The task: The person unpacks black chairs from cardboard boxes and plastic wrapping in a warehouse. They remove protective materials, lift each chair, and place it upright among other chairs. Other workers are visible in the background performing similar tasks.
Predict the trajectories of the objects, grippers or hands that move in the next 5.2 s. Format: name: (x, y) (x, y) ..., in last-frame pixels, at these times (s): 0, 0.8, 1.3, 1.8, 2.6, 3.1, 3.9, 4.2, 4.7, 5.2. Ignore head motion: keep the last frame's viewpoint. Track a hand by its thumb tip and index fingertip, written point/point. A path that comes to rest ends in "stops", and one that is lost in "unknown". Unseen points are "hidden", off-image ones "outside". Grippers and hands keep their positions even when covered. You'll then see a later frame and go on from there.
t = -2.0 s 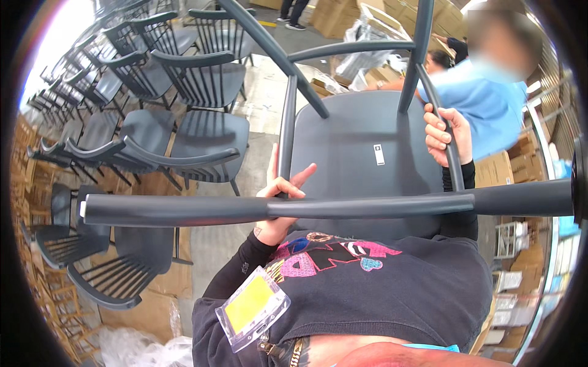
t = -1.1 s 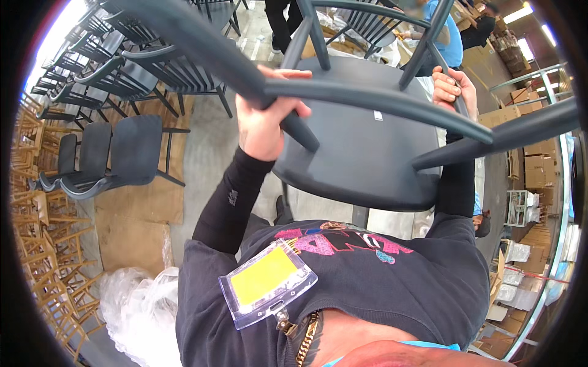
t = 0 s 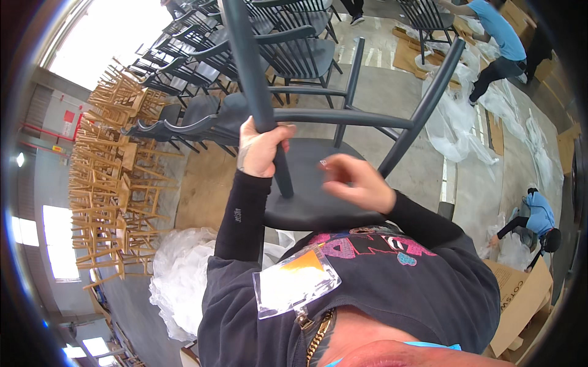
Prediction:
black spindle-back chair: (317, 174) (337, 150) (344, 137) (282, 186) (202, 261) (151, 214) (137, 198) (143, 189) (141, 182) (153, 189)
left hand: (292, 129)/(281, 122) (232, 229)/(209, 206) (266, 254)/(251, 246) (242, 298)/(238, 299) outside (193, 320)/(185, 323) (151, 239)/(152, 244) (151, 225)/(153, 231) (143, 221)/(144, 225) (149, 234)/(148, 237)
right hand: (332, 185)/(331, 172) (338, 107)/(346, 114) (351, 93)/(363, 99) (306, 137)/(314, 139) (195, 242)/(199, 243) (153, 214)/(155, 216) (153, 194)/(155, 195) (159, 193)/(161, 193) (154, 188)/(158, 187) (172, 169)/(180, 161)

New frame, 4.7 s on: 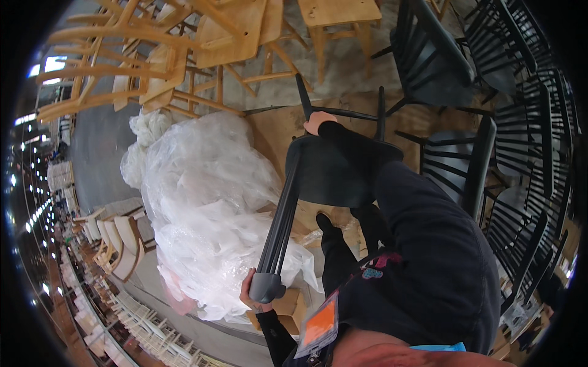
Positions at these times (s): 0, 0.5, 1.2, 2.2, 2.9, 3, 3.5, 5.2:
black spindle-back chair: (326, 174) (312, 171) (337, 148) (341, 118) (362, 152) stops
left hand: (260, 277)/(252, 271) (242, 269)/(237, 265) (236, 179)/(231, 178) (253, 82)/(241, 76) (356, 301)/(357, 295) (366, 325)/(366, 319) (398, 354)/(400, 351) (474, 354)/(474, 351)
right hand: (309, 124)/(315, 124) (370, 164)/(385, 154) (393, 137)/(397, 135) (376, 202)/(392, 185) (299, 321)/(298, 319) (299, 320)/(299, 317) (370, 360)/(371, 358) outside/(432, 365)

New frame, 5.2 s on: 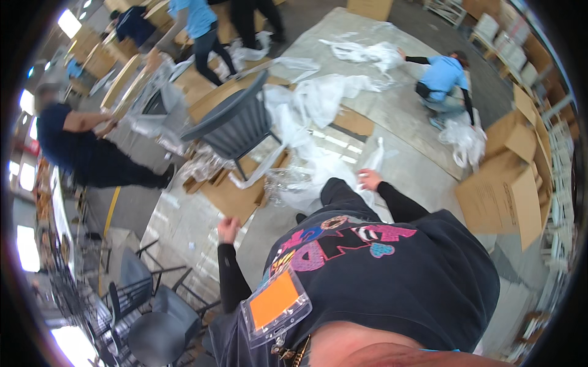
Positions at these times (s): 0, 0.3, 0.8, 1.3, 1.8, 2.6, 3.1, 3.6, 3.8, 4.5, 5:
black spindle-back chair: (234, 124) (234, 124) (240, 111) (260, 130) (271, 147) (270, 164) (357, 272) (393, 338) (399, 359) outside outside
left hand: (237, 214)/(238, 216) (240, 153)/(247, 159) (240, 102)/(245, 110) (279, 156)/(277, 157) (301, 199)/(306, 205) (362, 242)/(364, 250) (499, 257)/(501, 261) (514, 302)/(515, 303) (512, 325)/(514, 325) unknown
right hand: (356, 179)/(354, 175) (367, 163)/(368, 164) (306, 111)/(302, 106) (304, 90)/(305, 92) (255, 108)/(252, 100) (244, 120)/(244, 118) (303, 240)/(298, 233) (348, 331)/(341, 323) (359, 358)/(352, 350) outside outside

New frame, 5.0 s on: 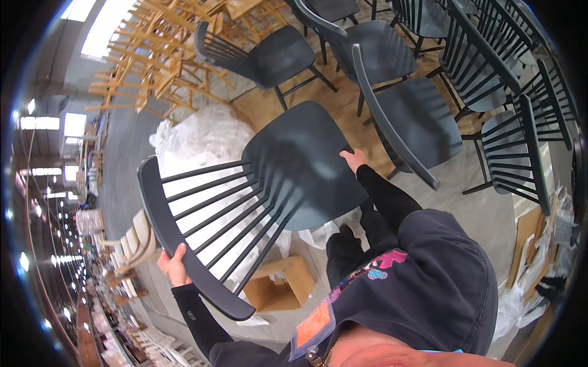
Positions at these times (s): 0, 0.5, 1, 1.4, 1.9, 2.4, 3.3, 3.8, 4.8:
black spindle-back chair: (289, 174) (296, 130) (294, 118) (286, 127) (286, 127) (286, 127) hidden hidden hidden
left hand: (182, 244)/(176, 240) (212, 149)/(209, 149) (219, 130)/(214, 127) (233, 117)/(224, 102) outside unknown
right hand: (340, 153)/(346, 154) (337, 117)/(349, 116) (322, 166)/(327, 160) (382, 226)/(391, 220) (400, 317)/(405, 314) (393, 342)/(392, 340) (459, 331)/(454, 331) unknown

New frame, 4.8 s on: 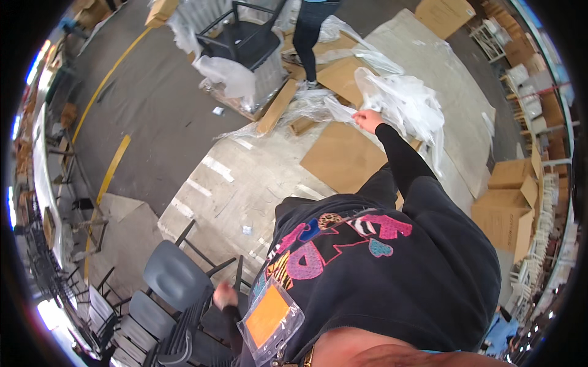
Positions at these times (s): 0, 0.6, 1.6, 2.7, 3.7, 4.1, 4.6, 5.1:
left hand: (227, 273)/(225, 270) (273, 185)/(267, 188) (216, 183)/(214, 183) (334, 87)/(333, 89) (343, 97)/(336, 99) (352, 146)/(347, 155) (248, 114)/(245, 125) (193, 40)/(188, 47)
right hand: (355, 121)/(355, 121) (386, 187)/(384, 186) (370, 129)/(368, 131) (414, 199)/(411, 204) (423, 138)/(420, 141) (396, 86)/(395, 88) (339, 95)/(337, 96) (254, 31)/(248, 26)

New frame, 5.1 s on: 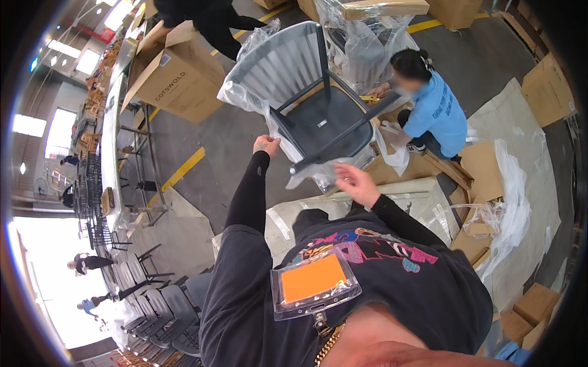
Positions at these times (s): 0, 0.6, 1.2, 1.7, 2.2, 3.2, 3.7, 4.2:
black spindle-back chair: (323, 124) (323, 124) (323, 124) (323, 118) (312, 114) (296, 104) (312, 112) (325, 115)
white foam wrapping strip: (271, 124) (266, 114) (262, 112) (263, 106) (232, 82) (243, 112) stops
white foam wrapping sheet: (317, 173) (333, 180) (330, 170) (325, 166) (288, 172) (340, 227) (351, 151) (351, 151)
left hand: (277, 137)/(272, 141) (280, 104)/(277, 113) (278, 105)/(274, 113) (273, 109)/(268, 115) (202, 69)/(208, 70) (229, 104)/(233, 98) (251, 93)/(249, 87) (243, 94)/(243, 92)
right hand: (339, 185)/(337, 169) (296, 178)/(300, 176) (291, 184)/(295, 180) (297, 175)/(300, 176) (298, 172)/(303, 176) (347, 262)/(349, 266) (332, 164)/(342, 164) (346, 127)/(347, 132)

